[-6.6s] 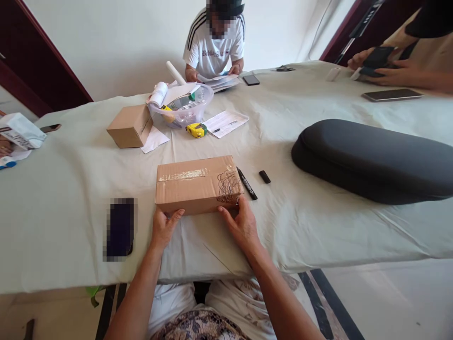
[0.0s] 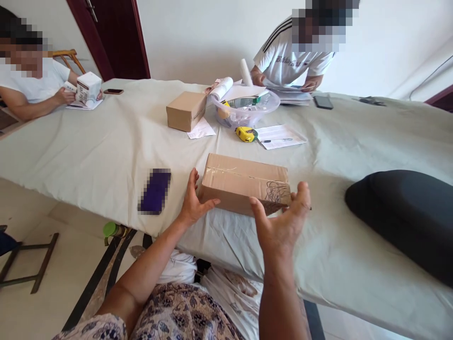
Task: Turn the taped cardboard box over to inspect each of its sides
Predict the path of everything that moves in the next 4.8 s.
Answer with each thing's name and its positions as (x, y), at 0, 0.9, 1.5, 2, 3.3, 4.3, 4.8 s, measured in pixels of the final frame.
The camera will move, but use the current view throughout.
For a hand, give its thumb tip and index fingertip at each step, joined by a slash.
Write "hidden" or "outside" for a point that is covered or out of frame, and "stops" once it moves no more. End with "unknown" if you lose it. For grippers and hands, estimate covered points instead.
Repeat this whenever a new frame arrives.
left hand: (219, 200)/(194, 168) (216, 200)/(199, 175) (205, 204)/(201, 186) (205, 206)/(200, 193) (219, 194)/(198, 174) (220, 196)/(203, 180) (217, 196)/(202, 180)
right hand: (249, 197)/(298, 180) (257, 219)/(264, 217) (254, 220)/(261, 226) (254, 219)/(261, 223) (273, 208)/(276, 201) (259, 211)/(268, 209) (259, 214)/(266, 210)

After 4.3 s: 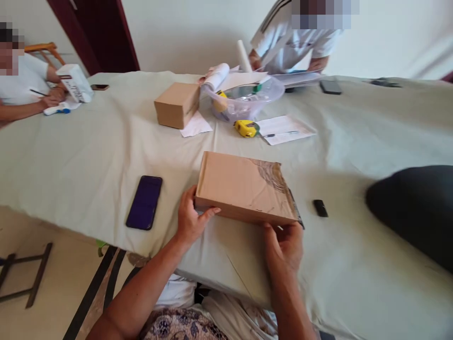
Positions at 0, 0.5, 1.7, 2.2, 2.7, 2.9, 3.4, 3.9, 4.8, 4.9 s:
taped cardboard box with black scribbles: (245, 188) (242, 189) (228, 183) (230, 182) (233, 183) (235, 184) (241, 201) (248, 196) (241, 185) (235, 185)
left hand: (218, 208)/(198, 188) (216, 208)/(197, 188) (213, 204)/(193, 186) (215, 205)/(193, 186) (214, 206)/(195, 188) (215, 205)/(196, 188) (212, 220)/(191, 194) (237, 219)/(195, 184) (210, 203)/(198, 182) (207, 202)/(191, 181)
right hand: (264, 223)/(274, 218) (264, 225)/(271, 219) (267, 228)/(272, 209) (263, 224)/(272, 205) (261, 226)/(267, 206) (260, 227)/(266, 207) (272, 242)/(282, 225) (243, 219)/(301, 211) (283, 215)/(280, 199) (282, 215)/(274, 201)

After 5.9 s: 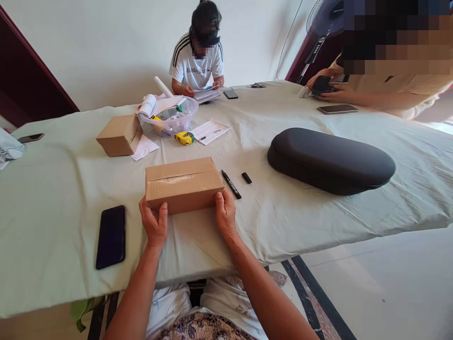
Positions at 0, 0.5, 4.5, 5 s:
taped cardboard box with black scribbles: (183, 185) (186, 183) (193, 194) (193, 191)

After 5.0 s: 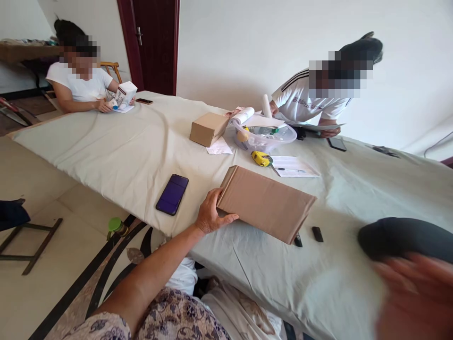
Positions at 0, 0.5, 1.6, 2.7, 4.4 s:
taped cardboard box with black scribbles: (265, 203) (264, 204) (261, 208) (262, 202) (285, 209)
left hand: (237, 218)/(223, 191) (242, 223)/(219, 188) (220, 212)/(216, 195) (255, 205)/(233, 182) (231, 205)/(228, 201)

